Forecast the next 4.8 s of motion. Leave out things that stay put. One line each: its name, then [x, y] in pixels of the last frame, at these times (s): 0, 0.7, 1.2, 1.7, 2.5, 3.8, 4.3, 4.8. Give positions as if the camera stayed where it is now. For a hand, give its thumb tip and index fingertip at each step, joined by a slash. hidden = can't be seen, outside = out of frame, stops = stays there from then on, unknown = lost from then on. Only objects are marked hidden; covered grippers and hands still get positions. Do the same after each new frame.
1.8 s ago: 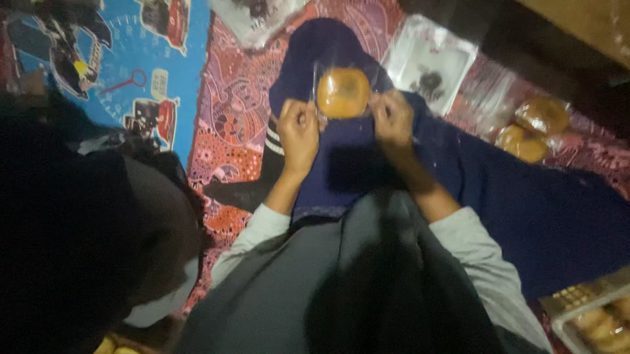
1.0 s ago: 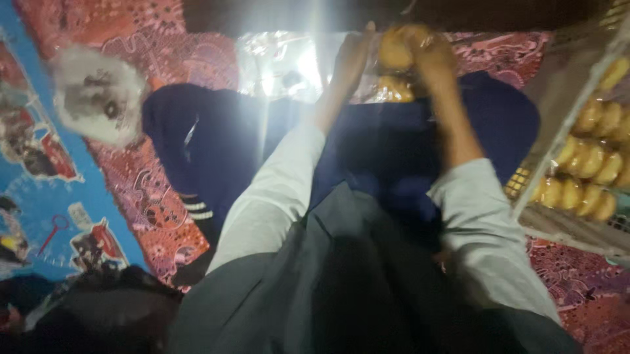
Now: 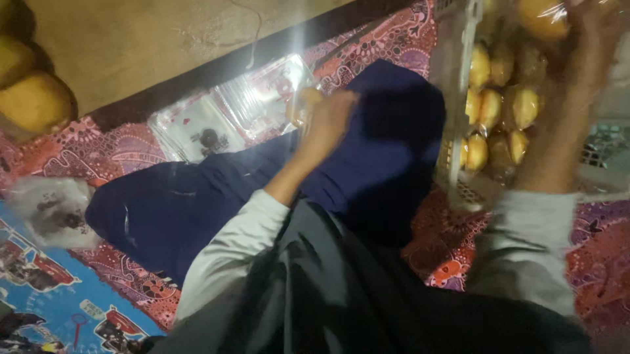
wrapped yellow donut: [308, 104] [319, 106] [496, 40] hidden hidden hidden hidden hidden
clear bag with dark logo: hidden hidden hidden hidden hidden [273, 84] [281, 79] [250, 55]
left hand: [346, 107]/[351, 102] [316, 105]/[295, 89] [221, 107]/[217, 104] [167, 128]/[164, 120] [186, 129]/[186, 117] [246, 142]/[211, 114] [217, 124]/[182, 105] [224, 30]/[216, 21]
right hand: outside [459, 52]/[473, 21] [519, 41]/outside [577, 34]/[621, 5] outside [267, 113]/[263, 78] [266, 113]/[272, 52] outside

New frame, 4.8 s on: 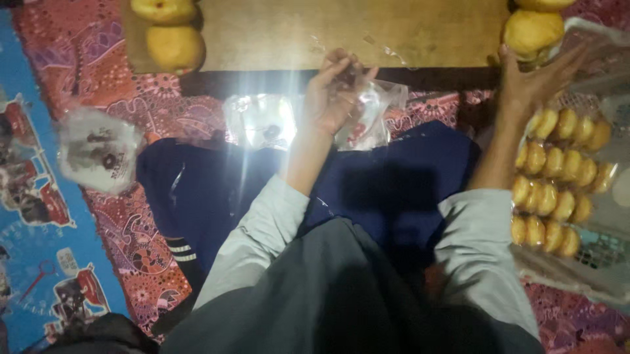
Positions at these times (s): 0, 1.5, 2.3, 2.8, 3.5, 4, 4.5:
yellow donut: [533, 32] [327, 93] [227, 150] [174, 243] [161, 236] [164, 221] [269, 187]
clear bag with dark logo: [352, 90] [328, 78] [251, 139] [213, 219] [206, 214] [205, 206] [284, 183]
left hand: [345, 64]/[341, 57] [324, 85]/[330, 62] [272, 166]/[269, 156] [194, 202]/[198, 195] [169, 243]/[172, 218] [186, 229]/[196, 232] [254, 194]/[251, 193]
right hand: [510, 57]/[582, 45] [335, 108]/[343, 81] [285, 155]/[278, 124] [205, 210]/[211, 204] [238, 222]/[231, 199] [228, 191]/[231, 195] [287, 195]/[283, 188]

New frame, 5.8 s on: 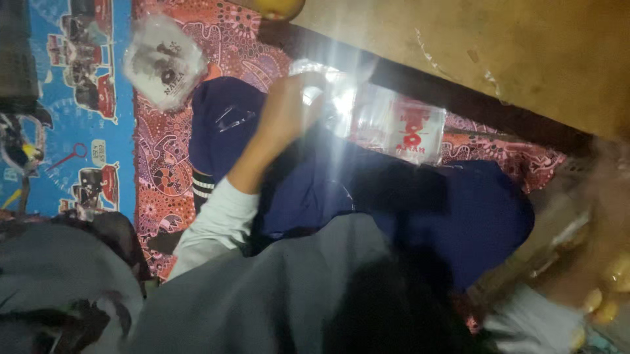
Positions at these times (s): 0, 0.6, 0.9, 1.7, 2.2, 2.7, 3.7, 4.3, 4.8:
clear plastic bag: [333, 93] [322, 94] [334, 86] [327, 81] [266, 24] [238, 19] [249, 146] [261, 165] [244, 162]
yellow donut: hidden hidden hidden hidden outside outside [245, 155] [258, 170] [241, 167]
left hand: [323, 96]/[325, 88] [303, 83]/[295, 64] [324, 93]/[320, 70] [318, 70]/[315, 60] [249, 13]/[239, 0] [198, 12]/outside [230, 136]/[242, 129] [235, 153]/[242, 146] [204, 145]/[218, 132]
right hand: [429, 120]/[437, 100] [339, 90]/[336, 83] [335, 72]/[341, 42] [333, 71]/[322, 52] outside outside [262, 140]/[266, 134] [262, 123]/[251, 108] [271, 158]/[264, 147]

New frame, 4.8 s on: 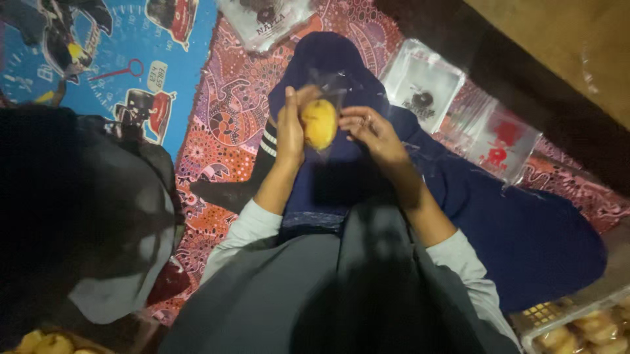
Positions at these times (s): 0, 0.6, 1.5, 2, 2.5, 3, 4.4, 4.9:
clear plastic bag: [321, 118] [351, 111] [595, 166] [607, 171] stops
yellow donut: [319, 123] [350, 112] [595, 165] [608, 171] stops
yellow donut: outside outside outside outside outside outside outside [380, 45]
clear bag with red logo: hidden [497, 143] [497, 143] [478, 122] [461, 103] [470, 73] [427, 7] [375, 52]
left hand: [294, 86]/[306, 76] [314, 109]/[320, 114] [523, 132]/[531, 114] [501, 101]/[511, 93] [476, 69]/[476, 66] [458, 44]/[465, 27] [409, 10]/outside [399, 99]/[402, 70]
right hand: [351, 123]/[343, 108] [389, 108]/[381, 112] [620, 163]/[623, 177] [544, 116]/[560, 121] [506, 85]/[507, 80] [469, 50]/[473, 36] [410, 30]/outside [397, 73]/[406, 30]

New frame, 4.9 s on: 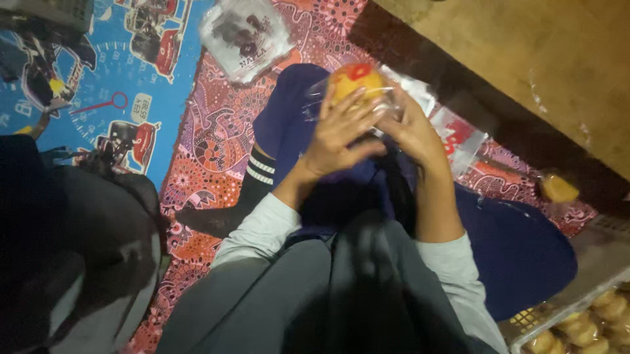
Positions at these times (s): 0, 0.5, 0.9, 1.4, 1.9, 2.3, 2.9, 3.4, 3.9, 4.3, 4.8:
yellow donut: [356, 88] [325, 149] [344, 149] [340, 142] [322, 148] [330, 171] [329, 168] [363, 157] [531, 173] stops
clear bag with red logo: [352, 90] [326, 143] [345, 143] [341, 136] [324, 146] [331, 168] [330, 165] [366, 156] [528, 172] stops
clear bag with red logo: [458, 143] [458, 143] [458, 143] [458, 143] [458, 143] [458, 143] [458, 143] [458, 143] [458, 143] [467, 153] [480, 149]
left hand: [376, 139]/[377, 114] [315, 118]/[322, 111] [335, 126]/[341, 120] [324, 127]/[335, 121] [295, 118]/[309, 113] [316, 143]/[320, 144] [303, 156]/[303, 165] [343, 168]/[342, 170] [466, 133]/[478, 116] [457, 133]/[468, 126] [479, 145]/[494, 135]
right hand: [373, 114]/[379, 76] [341, 137]/[337, 130] [387, 92]/[388, 70] [393, 109]/[393, 106] [357, 139]/[345, 130] [370, 157]/[357, 152] [356, 149]/[361, 158] [420, 150]/[432, 135] [550, 167]/[547, 176] [505, 139]/[521, 143] [501, 141]/[509, 139]

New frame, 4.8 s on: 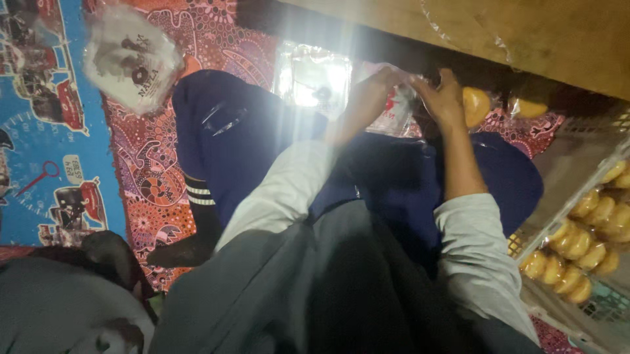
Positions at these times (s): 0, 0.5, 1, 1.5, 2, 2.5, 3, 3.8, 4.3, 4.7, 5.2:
yellow donut: hidden hidden hidden outside [218, 40] [254, 48] [226, 156] [227, 158] [238, 156] [217, 142] [239, 152]
clear bag with red logo: [394, 98] [361, 99] [255, 37] [154, 35] [197, 36] [249, 49] [219, 154] [210, 159] [229, 153] [204, 144] [237, 153]
left hand: [393, 95]/[402, 79] [349, 80]/[351, 70] [255, 73]/[252, 31] [122, 26]/[140, 11] [165, 35]/outside [288, 106]/[277, 89] [224, 158]/[217, 147] [200, 151]/[201, 141] [181, 148]/[206, 135] [178, 155]/[184, 158] [216, 164]/[217, 175]
right hand: [414, 81]/[423, 75] [371, 92]/[368, 74] [254, 59]/[250, 4] outside [235, 79]/[238, 30] [271, 82]/[272, 33] [241, 146]/[242, 142] [231, 127]/[221, 109] [256, 144]/[246, 133] [247, 114]/[254, 129] [286, 130]/[296, 121]

